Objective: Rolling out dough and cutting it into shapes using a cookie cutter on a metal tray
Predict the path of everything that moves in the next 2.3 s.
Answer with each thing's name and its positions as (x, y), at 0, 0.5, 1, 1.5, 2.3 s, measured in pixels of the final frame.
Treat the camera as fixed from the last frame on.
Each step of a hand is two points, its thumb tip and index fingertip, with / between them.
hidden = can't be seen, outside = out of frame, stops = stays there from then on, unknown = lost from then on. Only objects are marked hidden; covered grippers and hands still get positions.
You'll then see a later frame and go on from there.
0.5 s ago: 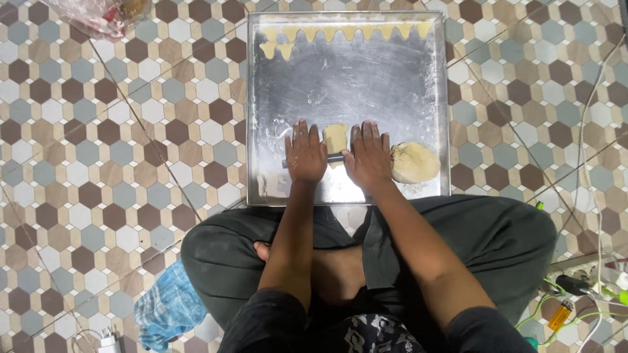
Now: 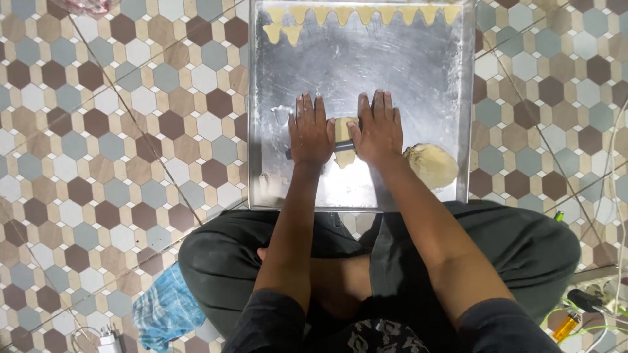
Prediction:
left hand: (332, 119)/(318, 98) (329, 99)/(315, 78) (325, 120)/(314, 90) (329, 146)/(317, 124) (326, 137)/(312, 117)
right hand: (348, 124)/(364, 95) (346, 104)/(368, 75) (347, 118)/(366, 90) (354, 146)/(368, 123) (349, 129)/(362, 105)

